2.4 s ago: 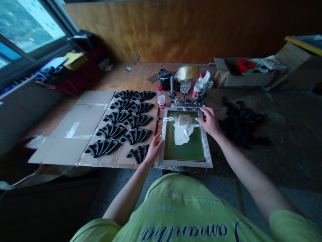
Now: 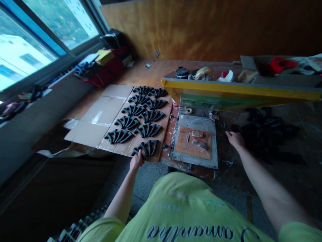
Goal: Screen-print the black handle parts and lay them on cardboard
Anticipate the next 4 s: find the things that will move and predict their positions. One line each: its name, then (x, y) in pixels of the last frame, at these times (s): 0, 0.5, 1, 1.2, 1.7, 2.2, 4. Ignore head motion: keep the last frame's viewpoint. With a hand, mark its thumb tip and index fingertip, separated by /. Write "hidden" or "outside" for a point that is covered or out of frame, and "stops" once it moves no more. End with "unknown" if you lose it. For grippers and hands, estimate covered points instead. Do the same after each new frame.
black plastic handle: (136, 152) (137, 149) (138, 145) stops
black plastic handle: hidden (198, 139) hidden hidden hidden hidden (133, 147)
hinged screen-printing frame: (234, 94) (234, 94) (201, 137) (196, 139) (196, 138) (196, 139) (225, 96)
small squeegee: (205, 97) (205, 97) (205, 97) (200, 122) (199, 139) (197, 123) hidden
left hand: (142, 148)/(143, 156) (154, 120)/(156, 124) (168, 123)/(174, 124) (175, 139)/(171, 132) (175, 140)/(173, 135) (175, 138)/(173, 132) (138, 148)/(135, 151)
right hand: (227, 132)/(229, 135) (201, 138)/(198, 136) unknown

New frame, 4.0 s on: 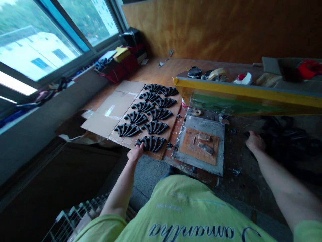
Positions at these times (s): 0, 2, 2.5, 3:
black plastic handle: (249, 136) (204, 142) stops
cardboard sheet with rows of handles: (132, 114) (122, 115) (113, 110) (103, 106)
left hand: (143, 144)/(140, 146) (108, 140)/(107, 142) unknown
right hand: (247, 139)/(250, 133) (161, 159)/(162, 153) (156, 156)/(169, 153) (153, 152)/(160, 155)

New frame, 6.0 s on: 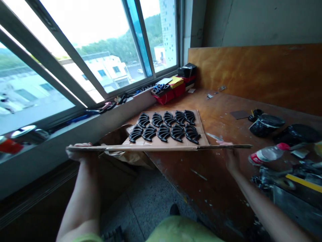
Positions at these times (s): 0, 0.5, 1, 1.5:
cardboard sheet with rows of handles: (161, 143) (172, 141) (181, 139) (193, 145)

